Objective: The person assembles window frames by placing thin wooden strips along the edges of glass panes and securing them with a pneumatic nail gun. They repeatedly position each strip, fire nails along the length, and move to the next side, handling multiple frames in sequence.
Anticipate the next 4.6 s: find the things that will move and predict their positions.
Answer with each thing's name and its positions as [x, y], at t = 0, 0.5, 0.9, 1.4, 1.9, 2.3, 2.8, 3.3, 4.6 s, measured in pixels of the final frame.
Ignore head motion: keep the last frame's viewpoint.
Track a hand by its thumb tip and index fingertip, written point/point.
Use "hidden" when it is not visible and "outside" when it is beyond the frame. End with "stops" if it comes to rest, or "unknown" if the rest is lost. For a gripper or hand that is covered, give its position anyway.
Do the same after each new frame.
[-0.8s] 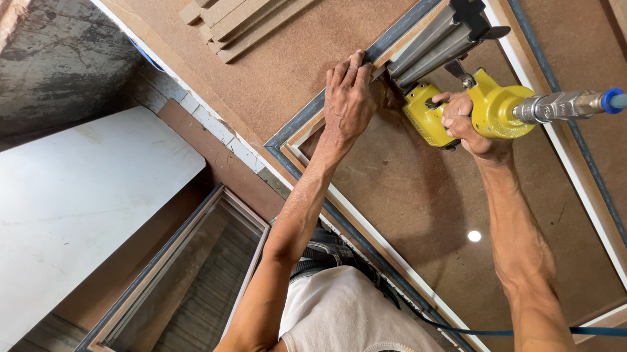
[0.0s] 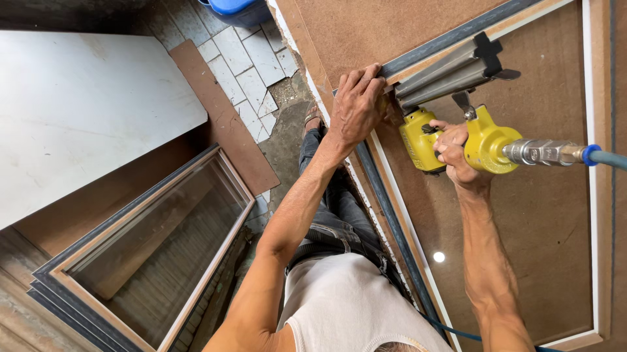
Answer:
yellow pneumatic nail gun: [453, 125] [455, 147] [490, 253] outside outside stops
wooden frame with glass pane: [500, 186] [495, 194] [470, 207] [470, 207] [457, 215] [426, 205] [460, 280] [362, 302] [192, 240]
left hand: [384, 94]/[381, 80] [374, 94]/[378, 83] [374, 80]/[377, 57] [566, 196]/[605, 185] [572, 194]/[595, 180] [550, 206]/[561, 180] outside/[562, 321] [397, 319]/[404, 299] [221, 315]/[218, 297]
right hand: [446, 148]/[455, 144] [448, 172]/[457, 165] [485, 268]/[495, 269] outside [374, 300]/[372, 294] [373, 272]/[375, 264] [393, 331]/[396, 310] outside [120, 235]/[124, 245]

